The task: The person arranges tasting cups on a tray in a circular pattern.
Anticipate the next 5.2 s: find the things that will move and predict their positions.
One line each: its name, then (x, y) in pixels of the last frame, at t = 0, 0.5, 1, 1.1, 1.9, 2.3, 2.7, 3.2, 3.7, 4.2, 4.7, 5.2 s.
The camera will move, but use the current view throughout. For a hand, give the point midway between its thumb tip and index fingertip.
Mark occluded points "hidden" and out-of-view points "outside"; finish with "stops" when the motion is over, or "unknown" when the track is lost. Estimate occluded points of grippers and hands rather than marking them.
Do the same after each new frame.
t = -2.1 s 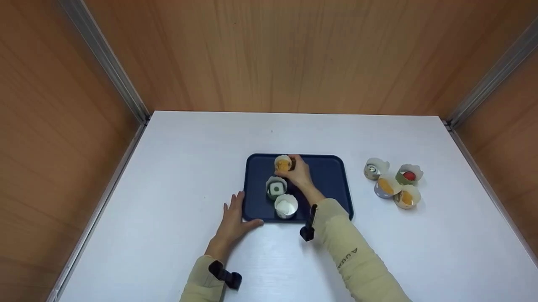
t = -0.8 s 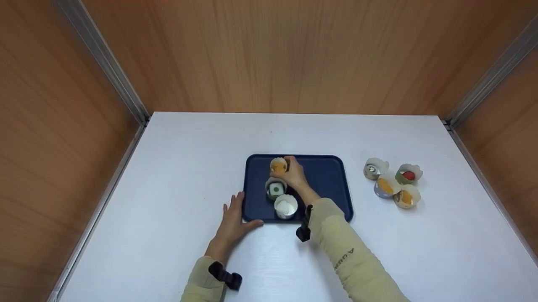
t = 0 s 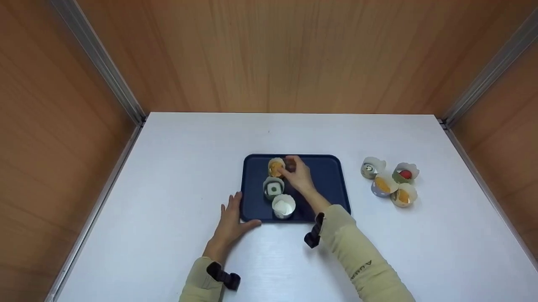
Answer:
right hand: (279, 164) (285, 168) (298, 175) (301, 176) (334, 192) (357, 198) (374, 202) (396, 202) (404, 200) (404, 194) stops

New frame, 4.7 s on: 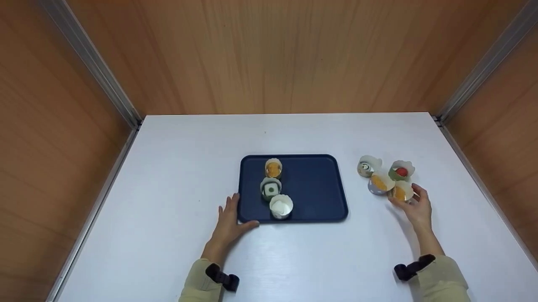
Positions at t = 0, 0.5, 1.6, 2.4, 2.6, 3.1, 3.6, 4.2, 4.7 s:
cream paper cup with orange food: (402, 193) (402, 193) (402, 200) (387, 198) (380, 195) (361, 188) (343, 180) (324, 170) (313, 164)
right hand: (398, 190) (398, 190) (399, 198) (383, 198) (376, 195) (357, 189) (338, 181) (319, 171) (307, 164)

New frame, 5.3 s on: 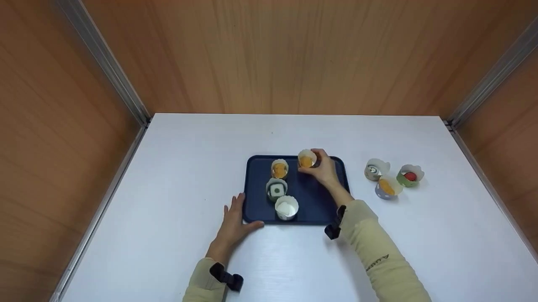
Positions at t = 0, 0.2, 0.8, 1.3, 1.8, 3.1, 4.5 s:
right hand: (301, 160) (300, 160) (296, 160) (293, 160) (291, 161) (300, 161) (343, 182)

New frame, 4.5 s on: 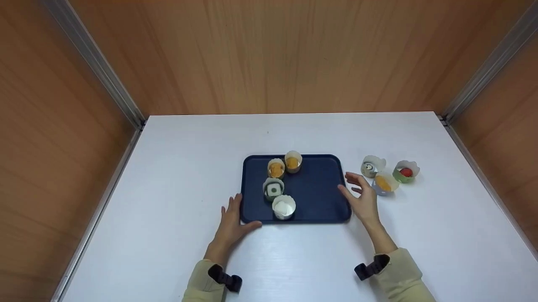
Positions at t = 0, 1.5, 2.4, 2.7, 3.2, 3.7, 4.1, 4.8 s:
lavender paper cup with orange food: (385, 184) (385, 184) (388, 183) (388, 183) (387, 184) (381, 187) (372, 185) (350, 177)
right hand: (339, 180) (388, 187) (384, 182) (384, 182) (383, 184) (376, 187) (368, 185) (344, 177)

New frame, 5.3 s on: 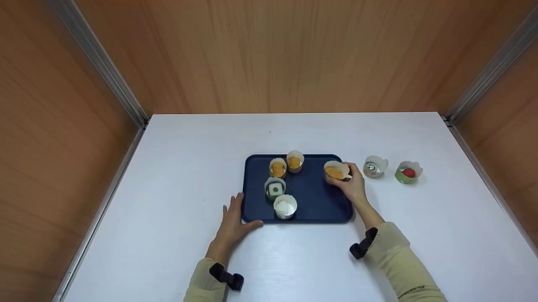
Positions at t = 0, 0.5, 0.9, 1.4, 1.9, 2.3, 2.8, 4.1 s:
lavender paper cup with orange food: (336, 171) (327, 167) (320, 166) (317, 165) stops
right hand: (331, 172) (321, 168) (316, 167) (313, 166) (311, 166) (310, 166) (311, 167) (335, 174)

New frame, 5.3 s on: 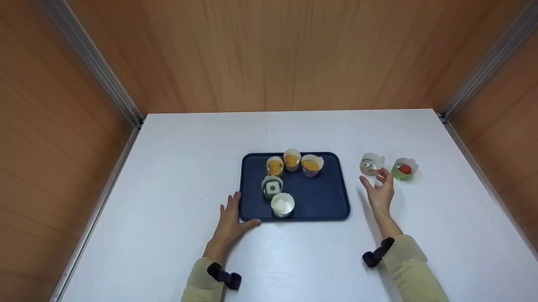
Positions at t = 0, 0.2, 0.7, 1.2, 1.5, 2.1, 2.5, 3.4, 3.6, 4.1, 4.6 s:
white paper cup with sushi roll: (372, 164) (372, 164) (372, 164) (372, 163) (373, 163) (372, 162) (372, 162) (365, 167) (360, 169) (349, 174) (337, 177)
right hand: (368, 173) (372, 172) (373, 166) (371, 163) (368, 163) (369, 163) (370, 163) (362, 168) (357, 170) (347, 174) (333, 176)

